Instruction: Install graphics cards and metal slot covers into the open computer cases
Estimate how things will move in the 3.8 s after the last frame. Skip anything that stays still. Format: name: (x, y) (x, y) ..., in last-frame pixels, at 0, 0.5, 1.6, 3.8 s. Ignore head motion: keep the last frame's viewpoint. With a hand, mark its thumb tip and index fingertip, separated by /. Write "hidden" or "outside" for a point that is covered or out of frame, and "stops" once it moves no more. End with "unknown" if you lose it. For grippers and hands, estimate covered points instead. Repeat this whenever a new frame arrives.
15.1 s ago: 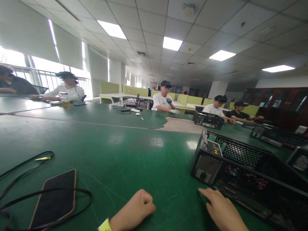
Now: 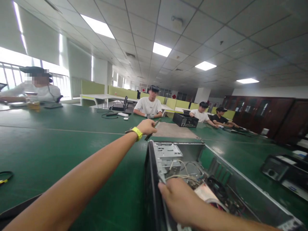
black computer case with silver interior: (207, 189) (181, 201) (181, 201) (163, 136)
metal slot cover: (151, 133) (180, 189) hidden hidden
left hand: (154, 132)/(154, 132) (167, 193)/(170, 188) (183, 192)/(181, 187) (146, 148)/(137, 146)
right hand: (160, 183)/(164, 201) (191, 187)/(195, 189) outside (173, 151)/(170, 145)

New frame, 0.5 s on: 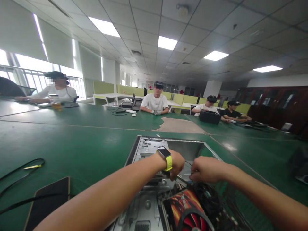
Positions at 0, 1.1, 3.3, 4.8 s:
black computer case with silver interior: (178, 186) (178, 186) (168, 130) (168, 122)
black computer case with blue fan: (299, 167) (299, 167) (299, 167) (196, 192)
left hand: (171, 183)/(174, 179) (186, 183)/(185, 179) (151, 142)/(143, 139) (200, 144)/(191, 148)
right hand: (195, 179)/(198, 181) (239, 228)/outside (178, 145)/(175, 139) (197, 163)/(197, 169)

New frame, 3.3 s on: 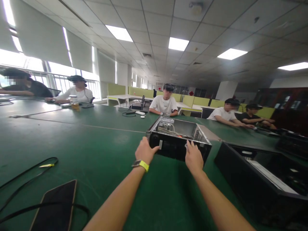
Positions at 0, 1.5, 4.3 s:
black computer case with silver interior: (179, 138) (180, 129) (180, 129)
black computer case with blue fan: (262, 183) (210, 222) (189, 184)
left hand: (160, 150)/(151, 146) (224, 162)/(209, 164) (124, 171)/(123, 170)
right hand: (191, 155)/(187, 147) (219, 186)/(218, 193) (204, 207)/(189, 189)

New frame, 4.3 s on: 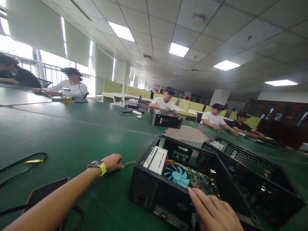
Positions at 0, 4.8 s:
black computer case with blue fan: (185, 183) (171, 117)
left hand: (121, 169)/(119, 168) (206, 220)/(203, 207)

